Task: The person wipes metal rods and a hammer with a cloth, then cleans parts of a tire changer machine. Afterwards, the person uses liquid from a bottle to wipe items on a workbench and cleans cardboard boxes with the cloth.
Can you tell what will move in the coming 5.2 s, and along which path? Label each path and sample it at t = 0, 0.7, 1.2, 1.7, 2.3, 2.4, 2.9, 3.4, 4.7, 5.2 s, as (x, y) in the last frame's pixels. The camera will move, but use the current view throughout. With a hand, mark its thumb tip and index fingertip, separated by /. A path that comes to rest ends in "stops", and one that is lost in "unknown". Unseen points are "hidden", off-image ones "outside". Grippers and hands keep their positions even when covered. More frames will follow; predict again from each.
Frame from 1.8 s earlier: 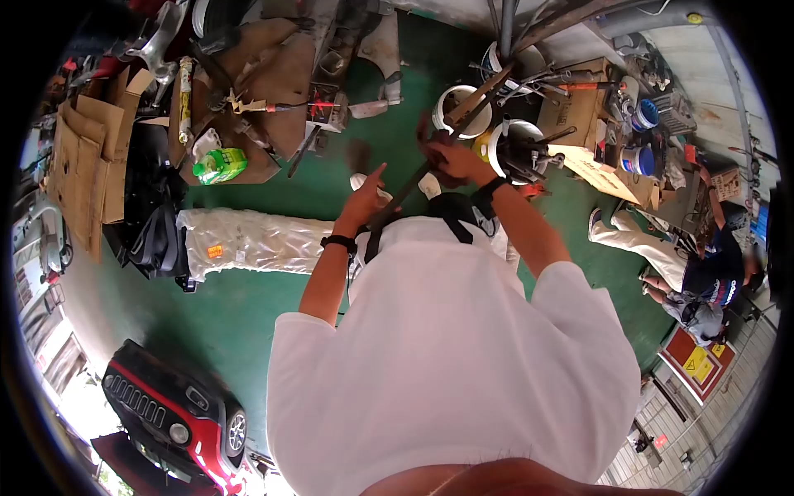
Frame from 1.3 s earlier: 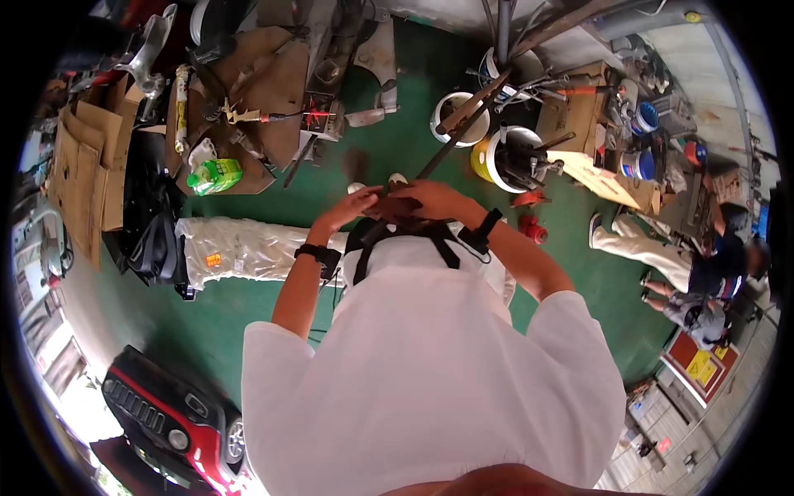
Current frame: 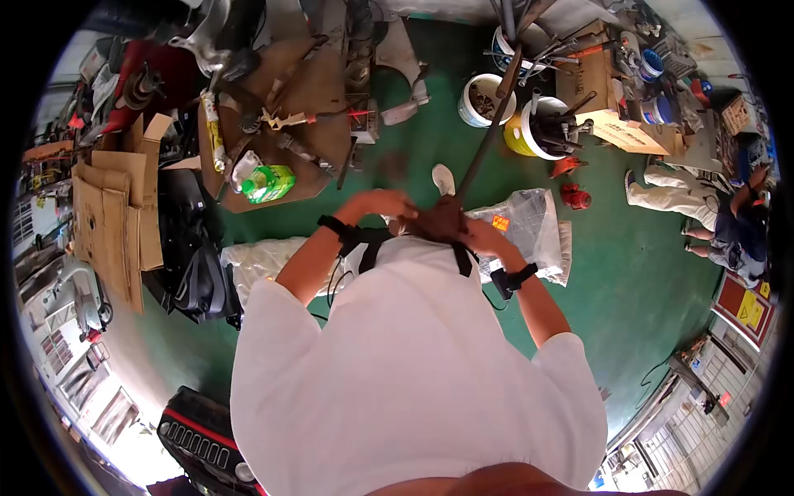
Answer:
maroon cloth: (437, 221) (443, 210) (463, 197) (472, 204) (465, 199) (458, 200) (455, 192) (460, 188) (395, 207) (260, 171)
left hand: (418, 216)/(412, 219) (425, 218)/(410, 214) (451, 185)/(446, 175) (445, 226)/(456, 212) (444, 228)/(463, 215) (434, 220)/(452, 212) (437, 211)/(451, 194) (451, 220)/(463, 192) (385, 202)/(378, 199) (278, 208)/(296, 181)
right hand: (461, 237)/(458, 222) (456, 215)/(461, 212) (470, 211)/(474, 200) (483, 211)/(475, 211) (463, 203)/(462, 196) (457, 205)/(466, 190) (451, 185)/(481, 170) (467, 167)/(469, 162) (405, 216)/(414, 209) (227, 209)/(233, 185)

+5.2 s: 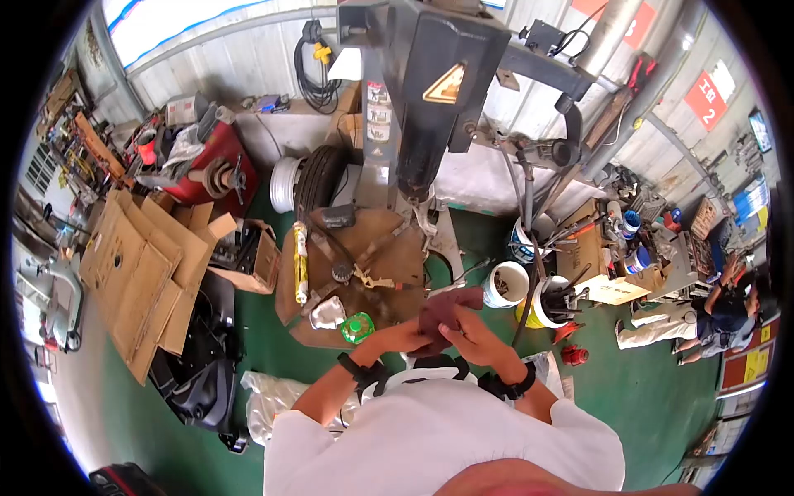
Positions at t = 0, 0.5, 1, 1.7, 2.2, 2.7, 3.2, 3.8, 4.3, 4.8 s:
maroon cloth: (444, 312) (478, 248) (555, 5) (560, 50) outside (540, 42) (498, 4) outside (508, 10) (530, 119)
left hand: (437, 341)/(445, 326) (476, 284)/(483, 268) (419, 102)/(387, 83) (458, 84)/(407, 39) (455, 86)/(400, 39) (459, 89)/(402, 35) (489, 96)/(408, 33) (485, 90)/(401, 21) (489, 90)/(415, 18) (417, 145)/(380, 22)
right hand: (444, 328)/(439, 316) (482, 263)/(481, 229) (580, 61)/(563, 22) (593, 88)/(566, 58) (484, 24)/outside (580, 60)/(545, 44) outside outside (521, 27)/(499, 8) (544, 125)/(531, 88)

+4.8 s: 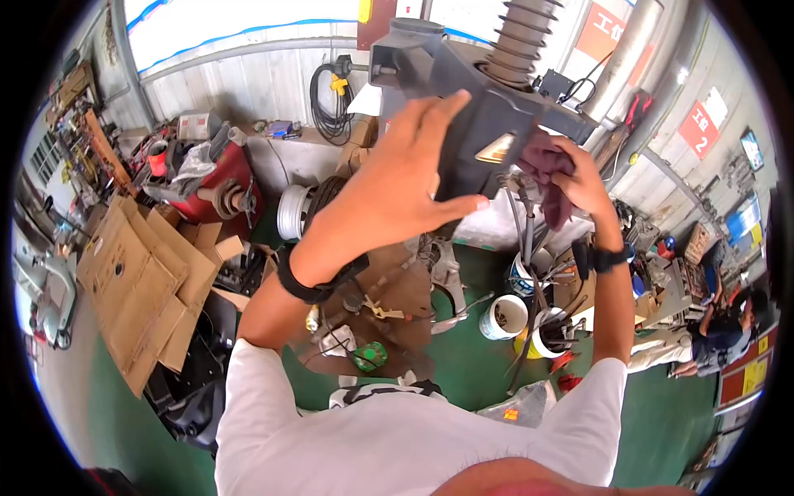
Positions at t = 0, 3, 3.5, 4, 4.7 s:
maroon cloth: (547, 171) (463, 82) hidden hidden (441, 318)
left hand: (477, 201)/(458, 93) (477, 43)/(450, 21) unknown
right hand: (559, 176)/(550, 144) (469, 118)/(538, 86) unknown

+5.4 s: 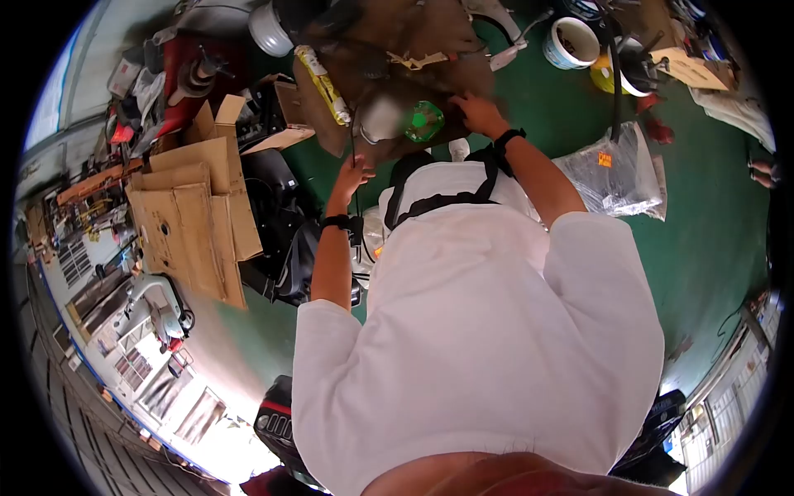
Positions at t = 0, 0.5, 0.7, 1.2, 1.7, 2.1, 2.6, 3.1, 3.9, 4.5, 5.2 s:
maroon cloth: (457, 114) (475, 115) (473, 112) (489, 121) (473, 111) (489, 114) (479, 114) (505, 121) (461, 112) (437, 148) (429, 114)
green plastic bottle: (423, 122) (423, 122) (423, 122) (423, 122) (423, 122) (423, 122) (422, 122) (418, 121) (295, 151) (305, 122) (306, 122)
thin black strip: (352, 141) (355, 122) (360, 124) (375, 159) (337, 209) hidden hidden hidden hidden hidden hidden
left hand: (363, 158)/(365, 157) (362, 118)/(366, 118) (369, 125)/(371, 124) (379, 167)/(378, 161) (341, 232)/(349, 234) (367, 228)/(350, 224) (426, 134)/(409, 106) (425, 125)/(415, 103) (277, 151)/(267, 142) (294, 121)/(287, 106) (302, 123)/(291, 107)
right hand: (467, 119)/(453, 101) (485, 127)/(471, 112) (480, 121)/(469, 105) (490, 127)/(484, 114) (476, 120)/(467, 103) (488, 122)/(485, 107) (482, 127)/(470, 111) (504, 129)/(503, 111) (439, 140)/(420, 119) (428, 156)/(429, 133) (408, 109)/(401, 90)

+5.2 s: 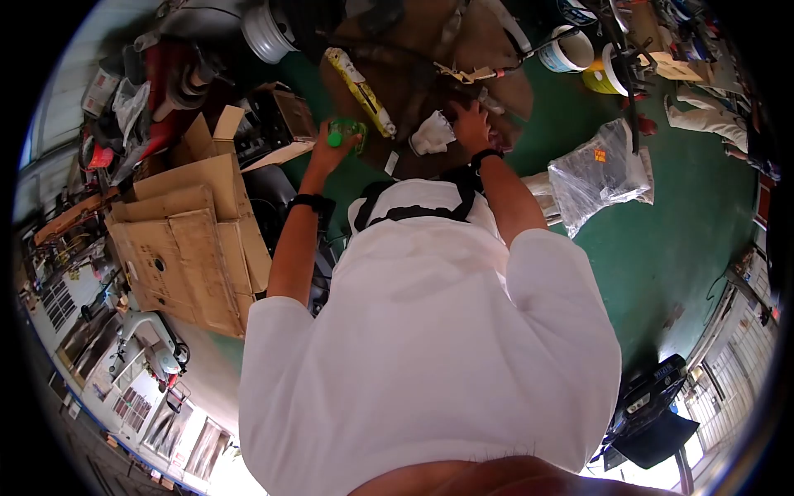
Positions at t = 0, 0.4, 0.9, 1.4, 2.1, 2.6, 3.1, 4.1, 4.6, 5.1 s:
maroon cloth: (484, 129) (512, 134) (509, 127) (527, 116) (510, 82) (522, 91) (506, 72) (503, 78) (500, 88) (532, 101)
left hand: (360, 137)/(338, 117) (359, 137)/(336, 117) (359, 134)/(338, 120) (361, 133)/(338, 123) (371, 127)/(342, 126) (361, 130)/(339, 134) (362, 129)/(335, 137) stops
right hand: (462, 123)/(454, 104) (509, 146)/(509, 128) (467, 125)/(459, 105) (533, 110)/(532, 96) (504, 92)/(498, 77) (520, 86)/(514, 72) (506, 81)/(507, 71) (506, 87)/(509, 70) (493, 83)/(487, 70) (532, 106)/(526, 99)

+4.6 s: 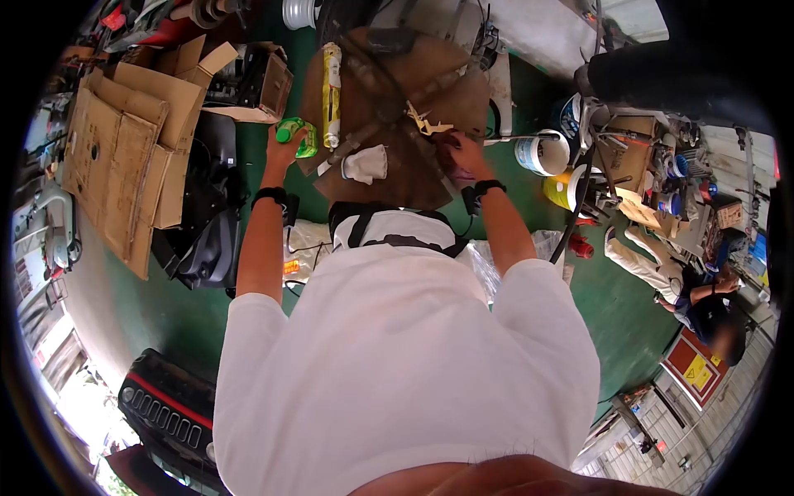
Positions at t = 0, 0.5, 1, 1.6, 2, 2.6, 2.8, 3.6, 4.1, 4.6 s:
maroon cloth: (452, 154) (477, 179) (470, 185) (527, 214) (477, 189) (498, 204) (505, 158) (482, 226) (438, 258) (405, 278)
green plastic bottle: (296, 136) (298, 136) (297, 136) (298, 139) (299, 143) (361, 178) (401, 184) (422, 177) stops
white work glove: (365, 164) (365, 164) (365, 164) (365, 164) (365, 164) (365, 164) (366, 162) (373, 156) (378, 160) (349, 178)
left hand: (305, 130)/(284, 123) (307, 130)/(282, 122) (307, 127)/(289, 120) (309, 128)/(298, 129) (304, 133)/(292, 133) (363, 184)/(350, 161) (412, 194)/(402, 165) (390, 200)/(386, 175) (365, 171)/(382, 159) (342, 190)/(348, 174)
right hand: (447, 145)/(450, 133) (474, 183)/(472, 174) (469, 185)/(468, 164) (517, 220)/(526, 208) (468, 205)/(469, 192) (502, 210)/(517, 204) (497, 180)/(512, 170) (485, 246)/(489, 237) (439, 269)/(443, 277) (407, 278)/(407, 281)

